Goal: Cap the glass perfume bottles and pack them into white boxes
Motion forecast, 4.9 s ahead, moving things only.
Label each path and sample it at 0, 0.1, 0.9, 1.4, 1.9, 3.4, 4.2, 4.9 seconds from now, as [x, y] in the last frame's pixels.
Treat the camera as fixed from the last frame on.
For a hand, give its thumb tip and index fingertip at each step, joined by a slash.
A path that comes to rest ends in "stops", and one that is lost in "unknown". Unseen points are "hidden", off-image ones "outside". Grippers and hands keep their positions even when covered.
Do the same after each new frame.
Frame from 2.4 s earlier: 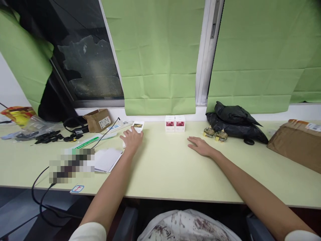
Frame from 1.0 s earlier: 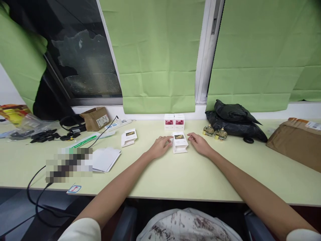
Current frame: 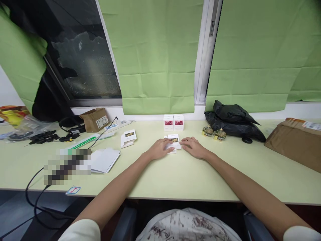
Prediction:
white perfume box with gold picture: [173, 142] [173, 142] [161, 138] [161, 137] [161, 136] [161, 136] [157, 138] [157, 138]
round glass perfume bottle: [207, 131] [207, 131] [205, 131] [205, 131] [206, 130] [207, 136] [184, 144] [180, 147]
left hand: [174, 148]/[174, 143] [174, 149]/[173, 144] [165, 142]/[160, 139] [163, 140]/[164, 137] [163, 139]/[165, 136] [163, 140]/[165, 137] [173, 144]/[173, 138] [180, 151]/[178, 147]
right hand: [183, 146]/[178, 144] [183, 147]/[178, 143] [200, 133]/[198, 131] [204, 132]/[203, 128] [205, 131]/[204, 127] [207, 130]/[208, 131] [186, 139]/[185, 139] [181, 141]/[180, 143]

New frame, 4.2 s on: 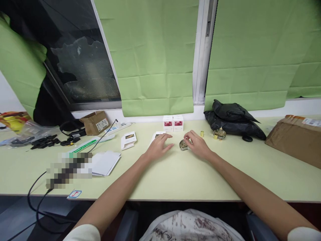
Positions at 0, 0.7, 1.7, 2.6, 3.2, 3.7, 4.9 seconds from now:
round glass perfume bottle: [184, 145] [179, 148] [177, 147] stops
left hand: [172, 145]/[173, 138] [180, 152]/[178, 147] [178, 151]/[176, 145] [176, 152]/[177, 145] stops
right hand: [186, 139]/[184, 140] [181, 142]/[180, 143] [206, 135]/[208, 134] [205, 137]/[205, 135] stops

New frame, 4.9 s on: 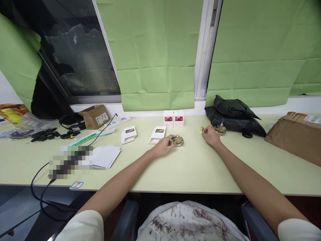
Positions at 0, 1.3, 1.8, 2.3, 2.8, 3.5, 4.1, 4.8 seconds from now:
white perfume box with gold picture: [158, 134] [158, 134] [158, 134] [158, 134] [160, 134] [159, 134] [160, 134] [167, 137]
round glass perfume bottle: [178, 141] [178, 141] [177, 141] [178, 140] [177, 141] [189, 134] [201, 130] [201, 130]
left hand: [176, 144]/[177, 140] [176, 143]/[177, 140] [176, 143]/[177, 139] [178, 143]/[176, 137] [158, 130]/[156, 128] [159, 132]/[154, 129] [161, 133]/[155, 131] [165, 134]/[162, 135]
right hand: [204, 133]/[205, 132] [204, 133]/[206, 127] [203, 133]/[203, 124] [204, 132]/[205, 128] [181, 142]/[180, 136] [191, 136]/[193, 135] [201, 129]/[205, 127] [187, 140]/[185, 138]

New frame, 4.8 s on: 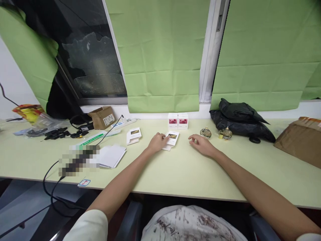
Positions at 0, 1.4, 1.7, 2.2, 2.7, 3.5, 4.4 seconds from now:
white perfume box with gold picture: [171, 139] [180, 141] stops
left hand: [169, 136]/[166, 137] [177, 148]/[178, 139] [177, 147]/[180, 139] [180, 149]/[179, 140] [179, 144]/[179, 141] [179, 146]/[178, 142] [175, 140]/[175, 140]
right hand: [191, 142]/[189, 140] [186, 147]/[185, 141] [187, 146]/[184, 141] [185, 148]/[183, 139] [186, 145]/[184, 141] [186, 144]/[183, 142] [187, 142]/[187, 143]

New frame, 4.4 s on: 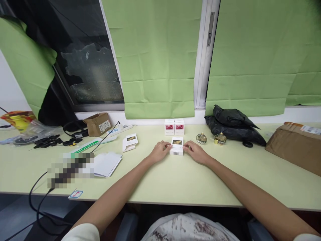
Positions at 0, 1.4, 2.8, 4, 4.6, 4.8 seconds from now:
white perfume box with gold picture: [177, 145] [178, 138] stops
left hand: [172, 146]/[172, 146] [171, 144]/[171, 139] stops
right hand: [184, 147]/[184, 149] [186, 145]/[184, 139] stops

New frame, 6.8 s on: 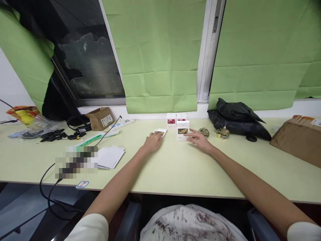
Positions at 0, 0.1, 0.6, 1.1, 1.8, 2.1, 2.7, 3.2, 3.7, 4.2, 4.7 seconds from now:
white perfume box with gold picture: [160, 134] [166, 135] [167, 137] [170, 140] [174, 140] stops
left hand: [162, 137]/[163, 134] [165, 137]/[168, 135] [168, 139]/[162, 133] [164, 135]/[164, 136] [168, 136]/[169, 137] [167, 146]/[172, 138] [173, 146]/[173, 140] [174, 149]/[175, 140] [175, 144]/[174, 140] [176, 147]/[174, 141] [174, 142]/[173, 139]
right hand: [187, 139]/[185, 136] [186, 139]/[184, 136] [189, 137]/[186, 136] [191, 139]/[191, 141] [184, 144]/[179, 140] [183, 146]/[178, 141] [183, 145]/[182, 143] [182, 147]/[183, 143] [182, 147]/[183, 144] [182, 143]/[183, 144] [182, 144]/[182, 144]

